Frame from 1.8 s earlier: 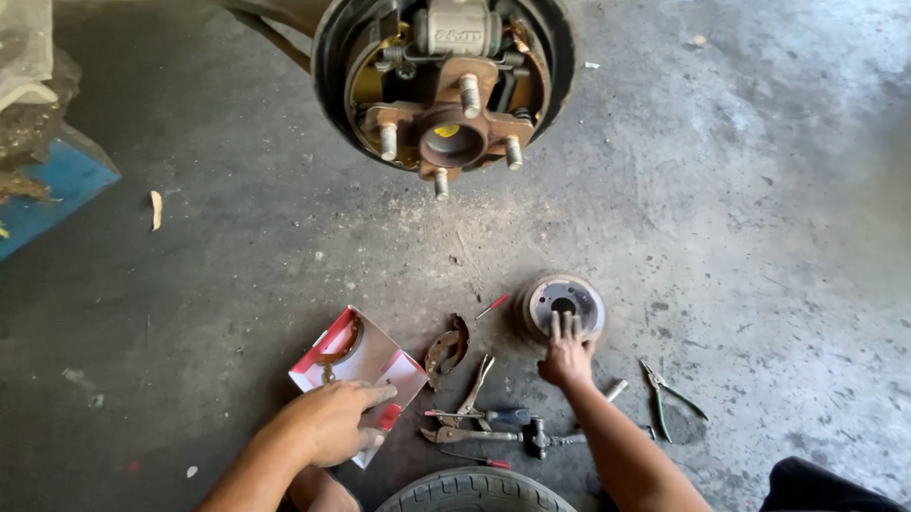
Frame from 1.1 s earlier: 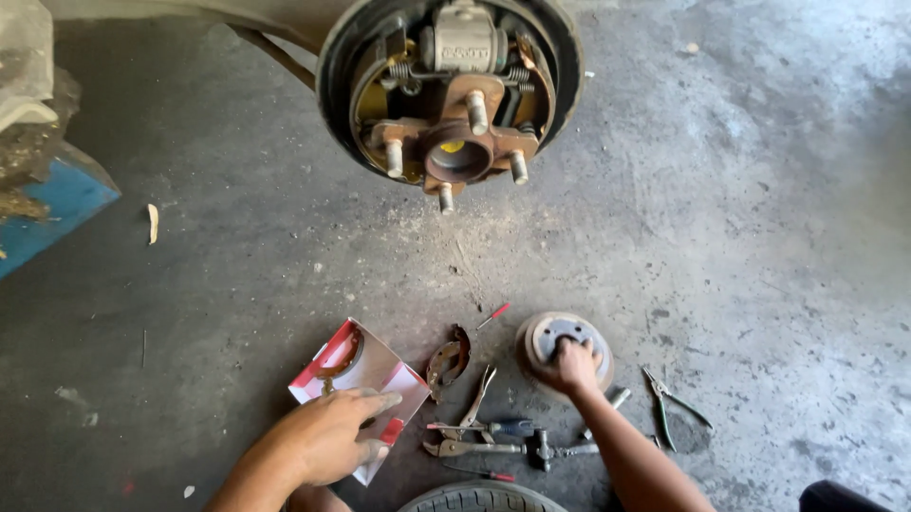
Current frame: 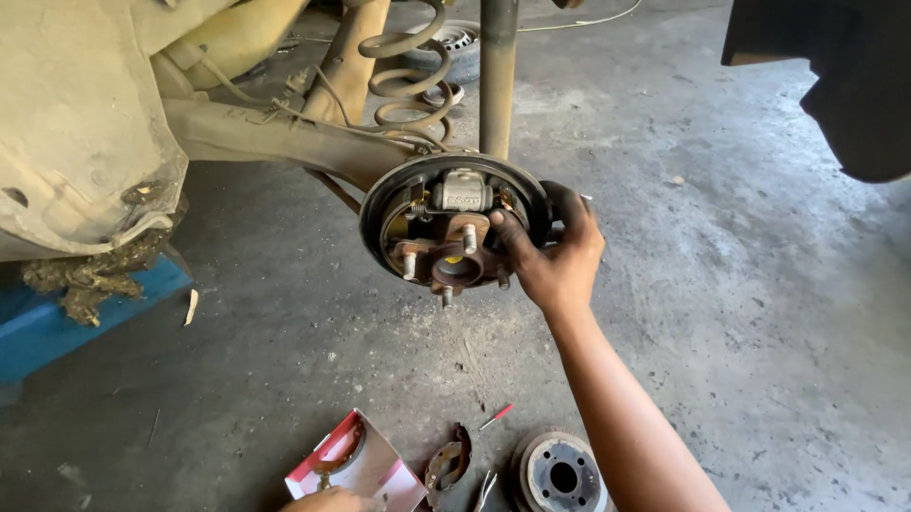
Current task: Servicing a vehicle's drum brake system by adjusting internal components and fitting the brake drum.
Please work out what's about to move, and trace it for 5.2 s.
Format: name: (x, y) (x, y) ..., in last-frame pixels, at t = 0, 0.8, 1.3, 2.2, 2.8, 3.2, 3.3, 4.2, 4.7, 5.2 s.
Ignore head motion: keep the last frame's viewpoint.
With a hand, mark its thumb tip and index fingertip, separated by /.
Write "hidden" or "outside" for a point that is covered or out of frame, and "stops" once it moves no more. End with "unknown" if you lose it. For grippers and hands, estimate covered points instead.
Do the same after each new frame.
left hand: outside/(390, 507) (381, 248)/(349, 202) (382, 224)/(391, 227) (456, 238)/(453, 178) (388, 212)/(377, 188) (384, 216)/(378, 222) (385, 239)/(385, 238) (437, 275)/(408, 263) (378, 249)/(375, 222) (416, 251)/(416, 213)
right hand: (494, 215)/(538, 192) (607, 262)/(577, 253) (531, 249)/(545, 249) (453, 233)/(475, 170) (429, 173)/(452, 154) (547, 191)/(545, 207) (564, 220)/(550, 242) (499, 282)/(508, 279) (571, 334)/(577, 322) (565, 498)/(565, 480)

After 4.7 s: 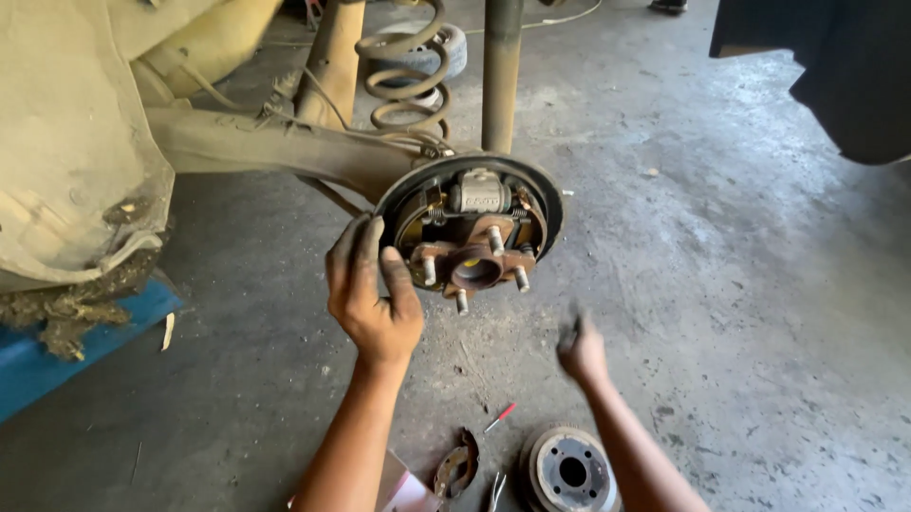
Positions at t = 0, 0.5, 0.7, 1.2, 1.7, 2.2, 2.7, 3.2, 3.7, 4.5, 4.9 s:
rusty round brake drum: (568, 471) (573, 465) (572, 469) (554, 455) (559, 411) (539, 340) (429, 361) (442, 277) (435, 234) (429, 225) (443, 218)
left hand: (384, 248)/(380, 221) (426, 247)/(424, 209) (412, 245)/(404, 205) (513, 348)/(493, 368) (498, 369)/(499, 372) (480, 377)/(488, 331) (444, 371)/(385, 289) (386, 280)/(334, 221) (363, 236)/(324, 201) (364, 230)/(366, 207) (372, 226)/(377, 222)
right hand: (565, 325)/(570, 313) (567, 489)/(565, 471) (564, 489)/(563, 480) (564, 402)/(552, 414) (529, 437)/(534, 383) (631, 380)/(613, 317) (621, 379)/(610, 309) (585, 284)/(600, 228) (543, 234)/(571, 191) (530, 215)/(545, 172) (533, 203)/(546, 165)

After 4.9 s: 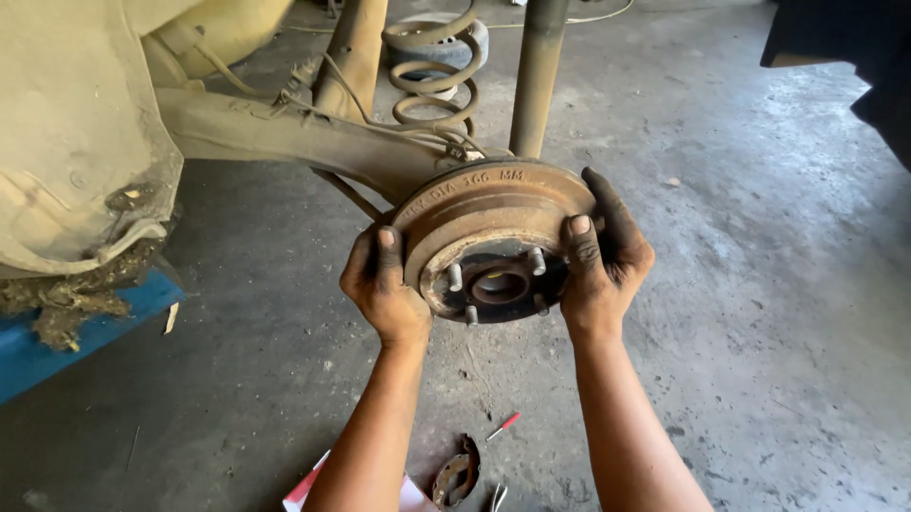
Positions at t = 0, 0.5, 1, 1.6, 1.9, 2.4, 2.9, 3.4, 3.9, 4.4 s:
rusty round brake drum: (494, 245) (492, 242) (492, 241) (548, 332) (585, 479) (596, 489) (525, 407) stops
small red-handled screwdriver: (504, 427) (504, 427) (504, 427) (504, 427) (504, 427) (504, 427) (504, 427) (510, 375) (489, 252) (372, 198)
left hand: (392, 230)/(397, 226) (388, 233)/(384, 236) (384, 234)/(383, 244) (424, 329)/(424, 330) (486, 426)/(485, 425) outside (504, 410)/(491, 419) (465, 276)/(412, 172) (452, 283)/(401, 179) (449, 281)/(400, 182)
right hand: (575, 217)/(590, 175) (613, 206)/(606, 217) (607, 197)/(602, 216) (710, 318)/(663, 287) (602, 423)/(609, 405) (549, 480)/(569, 464) (517, 435)/(505, 402) (517, 395)/(519, 402) (584, 372)/(587, 333) (491, 308)/(501, 279)

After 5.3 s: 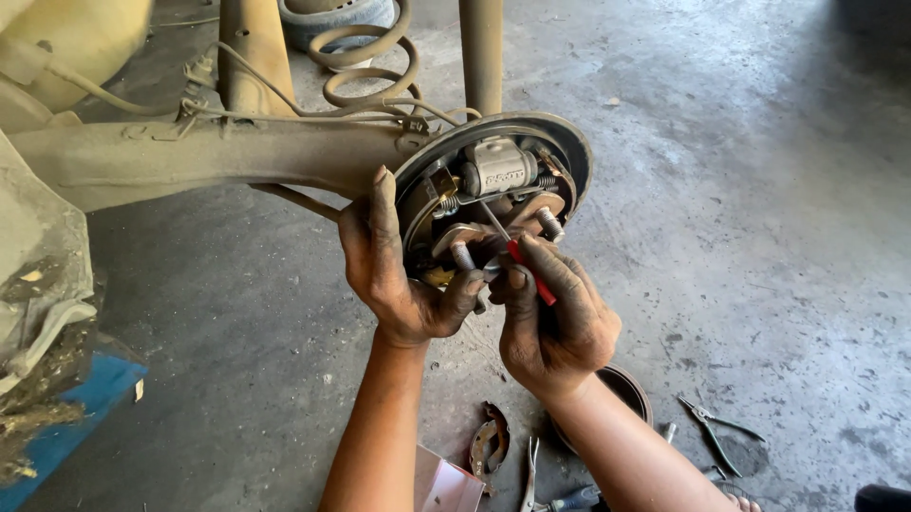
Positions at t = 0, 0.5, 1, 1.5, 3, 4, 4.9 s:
small red-handled screwdriver: (517, 253) (504, 251) (501, 248) (531, 236) (533, 247) (580, 248) (530, 275)
left hand: (475, 282)/(379, 178) (474, 267)/(376, 178) (477, 269)/(376, 178) (481, 277)/(378, 176) (484, 273)/(382, 176) (463, 253)/(384, 178) (466, 250)/(466, 233)
right hand: (522, 271)/(525, 246) (510, 271)/(516, 245) (510, 271)/(513, 245) (530, 257)/(523, 237) (521, 269)/(519, 247) (562, 244)/(559, 229) (517, 271)/(511, 249)

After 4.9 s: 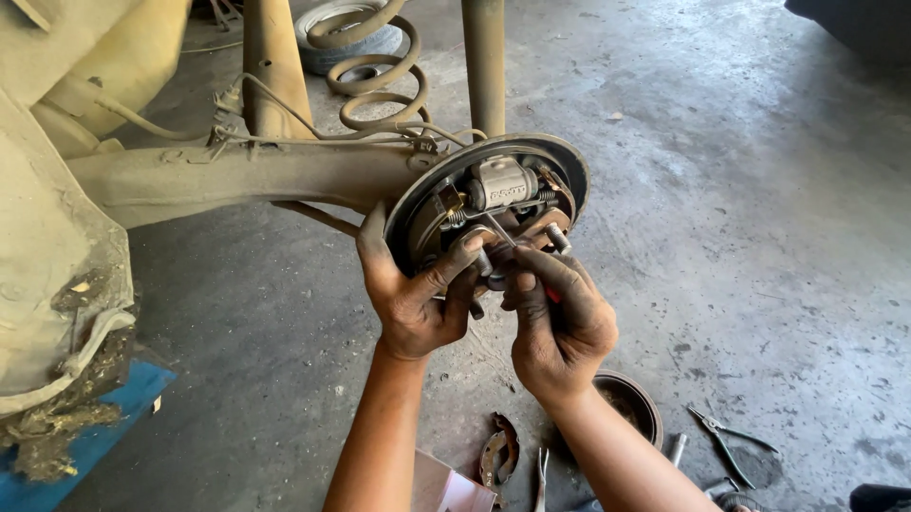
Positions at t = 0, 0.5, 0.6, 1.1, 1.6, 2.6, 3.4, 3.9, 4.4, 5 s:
left hand: (473, 254)/(474, 238) (468, 256)/(458, 236) (469, 257)/(460, 236) (467, 262)/(456, 239) (467, 265)/(453, 244) (470, 264)/(458, 242) (470, 266)/(452, 250) (464, 263)/(449, 248) (468, 265)/(453, 248) (467, 273)/(452, 250)
right hand: (520, 272)/(514, 252) (540, 287)/(531, 259) (540, 286)/(531, 261) (535, 288)/(526, 262) (513, 285)/(514, 261) (526, 279)/(515, 261) (520, 281)/(517, 261) (525, 283)/(519, 261) (520, 279)/(512, 259) (529, 284)/(524, 266)

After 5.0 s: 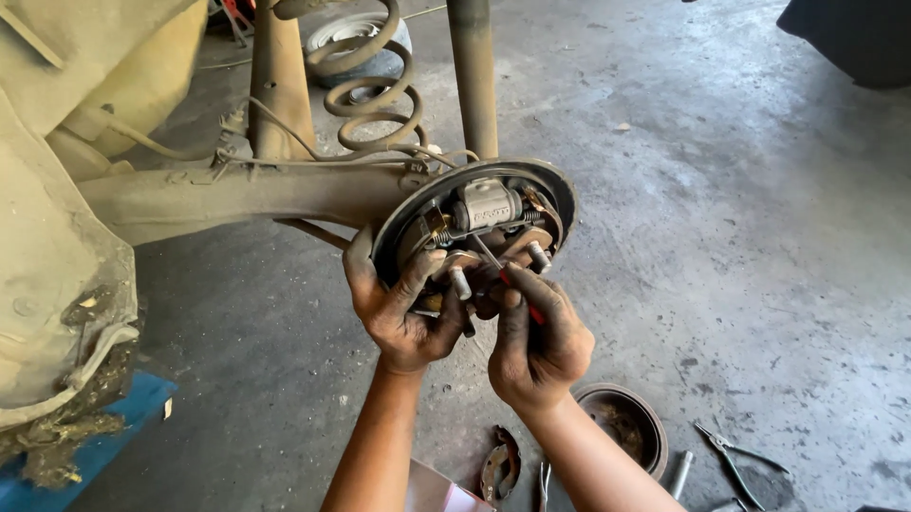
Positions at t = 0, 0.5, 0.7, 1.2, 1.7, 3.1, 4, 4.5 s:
small red-handled screwdriver: (507, 276) (496, 276) (494, 276) (492, 275) (501, 272) (494, 270) (538, 295) (521, 287)
right hand: (508, 291)/(504, 274) (501, 290)/(497, 270) (501, 290)/(497, 270) (499, 286)/(493, 269) (502, 283)/(493, 267) (499, 282)/(490, 264) (552, 311)/(545, 289) (531, 306)/(525, 281)

